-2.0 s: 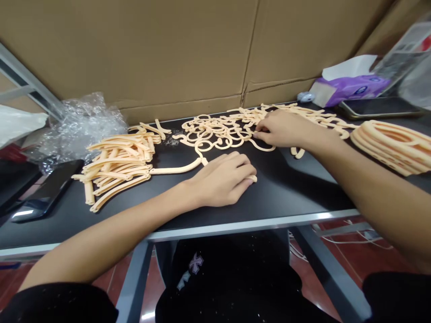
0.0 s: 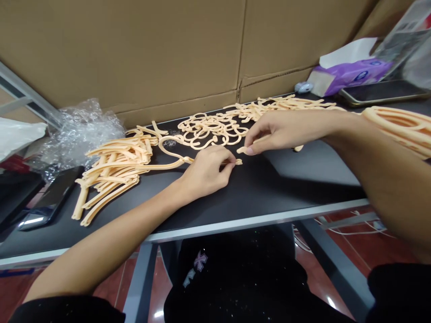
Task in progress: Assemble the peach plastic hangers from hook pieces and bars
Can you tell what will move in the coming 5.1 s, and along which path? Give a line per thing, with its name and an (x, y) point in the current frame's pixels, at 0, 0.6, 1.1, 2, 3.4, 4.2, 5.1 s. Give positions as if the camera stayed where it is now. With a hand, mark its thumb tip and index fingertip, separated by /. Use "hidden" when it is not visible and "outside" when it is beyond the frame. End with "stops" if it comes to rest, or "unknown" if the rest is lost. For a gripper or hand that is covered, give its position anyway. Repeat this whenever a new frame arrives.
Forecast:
peach hanger body with hook and two arms: (187, 160) (186, 159) (187, 159) (186, 160) (187, 159) (186, 158) (194, 117)
peach notched hanger end piece: (249, 148) (252, 158) (251, 159) (254, 151) (248, 160) (249, 159) (263, 136)
left hand: (229, 163)/(234, 166) (229, 163)/(234, 166) (230, 163)/(234, 168) (229, 162)/(233, 167) (227, 162)/(231, 165) (231, 160)/(235, 163) (231, 159)/(244, 151)
right hand: (244, 155)/(250, 157) (244, 162)/(257, 166) (245, 164)/(257, 168) (242, 161)/(241, 161) (248, 160)/(243, 164) (246, 158)/(240, 162) (253, 136)/(250, 137)

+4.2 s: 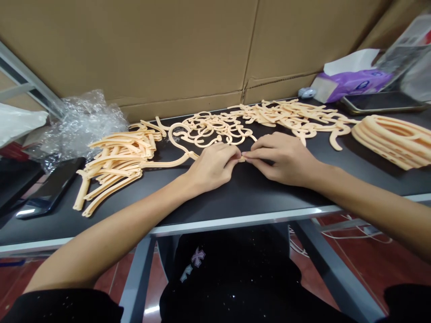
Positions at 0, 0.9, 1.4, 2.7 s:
peach hanger body with hook and two arms: (191, 154) (201, 113) (190, 116) (180, 120)
peach notched hanger end piece: (253, 158) (268, 136) (267, 140) (258, 135)
left hand: (235, 159)/(239, 162) (236, 158)/(248, 150) (241, 138)/(239, 154) (233, 126)/(238, 140)
right hand: (250, 157)/(244, 161) (258, 136)/(255, 137) (253, 142)/(251, 143) (291, 132)/(292, 133)

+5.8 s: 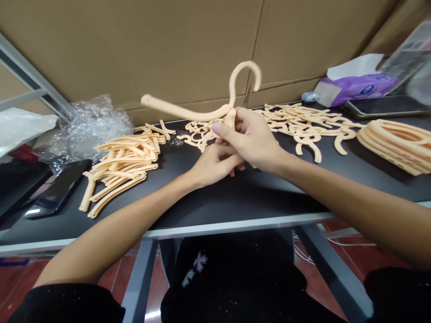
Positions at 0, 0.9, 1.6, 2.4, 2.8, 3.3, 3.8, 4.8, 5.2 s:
peach hanger body with hook and two arms: (231, 108) (239, 111) (238, 117) (232, 139) (235, 142) (239, 146) (241, 147) stops
peach notched hanger end piece: (228, 124) (209, 120) (162, 104) (164, 113) (182, 132) (183, 138) (181, 145) stops
left hand: (249, 156)/(243, 172) (224, 115)/(228, 128) (169, 98)/(171, 102) (180, 120)/(176, 121) (191, 145)/(185, 144) (191, 152)/(184, 150) (190, 162)/(187, 159) (192, 156)/(183, 160) (191, 160)/(184, 162)
right hand: (205, 125)/(226, 132) (212, 116)/(231, 131) (222, 116)/(225, 134) (228, 144)/(228, 148) (231, 148)/(233, 151) (228, 152)/(228, 154) (224, 154)/(224, 156) (226, 158)/(226, 160) (226, 158)/(226, 161)

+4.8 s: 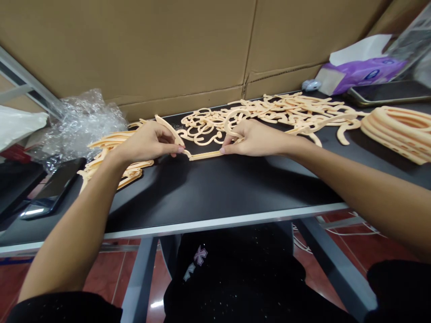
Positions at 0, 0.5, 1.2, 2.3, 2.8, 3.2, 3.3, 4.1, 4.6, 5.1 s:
peach notched hanger end piece: (175, 136) (178, 138) (177, 137) (175, 145) (177, 145) (178, 145) stops
left hand: (188, 152)/(179, 156) (187, 155)/(179, 158) (186, 158)/(182, 157) (188, 165)/(184, 164) stops

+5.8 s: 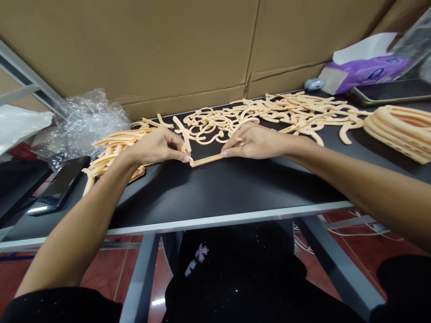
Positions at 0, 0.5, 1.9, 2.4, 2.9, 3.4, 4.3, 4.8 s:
peach hanger body with hook and two arms: (243, 144) (242, 143) (248, 130) (250, 129) (251, 127) (253, 123) stops
peach notched hanger end piece: (186, 139) (187, 139) (179, 132) (177, 131) (181, 130) (169, 135) stops
left hand: (192, 163)/(189, 162) (193, 159)/(189, 161) (192, 155)/(183, 157) (190, 158)/(185, 158) (194, 154)/(186, 156) (192, 149)/(187, 144) (194, 141)/(191, 137) (194, 139)/(193, 137)
right hand: (223, 154)/(220, 158) (223, 153)/(220, 157) (224, 149)/(238, 153) (226, 148)/(237, 154) (226, 146)/(236, 152) (225, 134)/(223, 139) (224, 131)/(224, 135) (223, 132)/(224, 135)

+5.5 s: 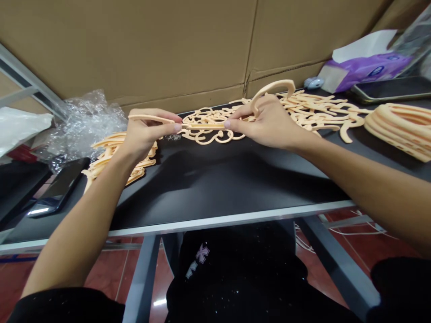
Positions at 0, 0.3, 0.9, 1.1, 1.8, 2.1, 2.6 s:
peach hanger body with hook and two arms: (257, 115) (263, 109) (243, 139) (238, 146) (201, 101) (189, 100) (202, 109)
peach notched hanger end piece: hidden (349, 133) (327, 126) (319, 123) (297, 116) (192, 182) (157, 182)
peach notched hanger end piece: (160, 119) (166, 106) (165, 138) (164, 150) hidden hidden hidden
left hand: (184, 130)/(179, 122) (147, 93)/(144, 88) (212, 145)/(218, 130) (207, 142)/(215, 134) (177, 116)/(182, 116) (171, 117)/(168, 128) (180, 125)/(182, 130)
right hand: (223, 125)/(224, 129) (228, 112)/(228, 118) (221, 132)/(222, 139) (216, 139)/(217, 141) (221, 132)/(212, 129) (224, 121)/(222, 125) (209, 164)/(186, 144)

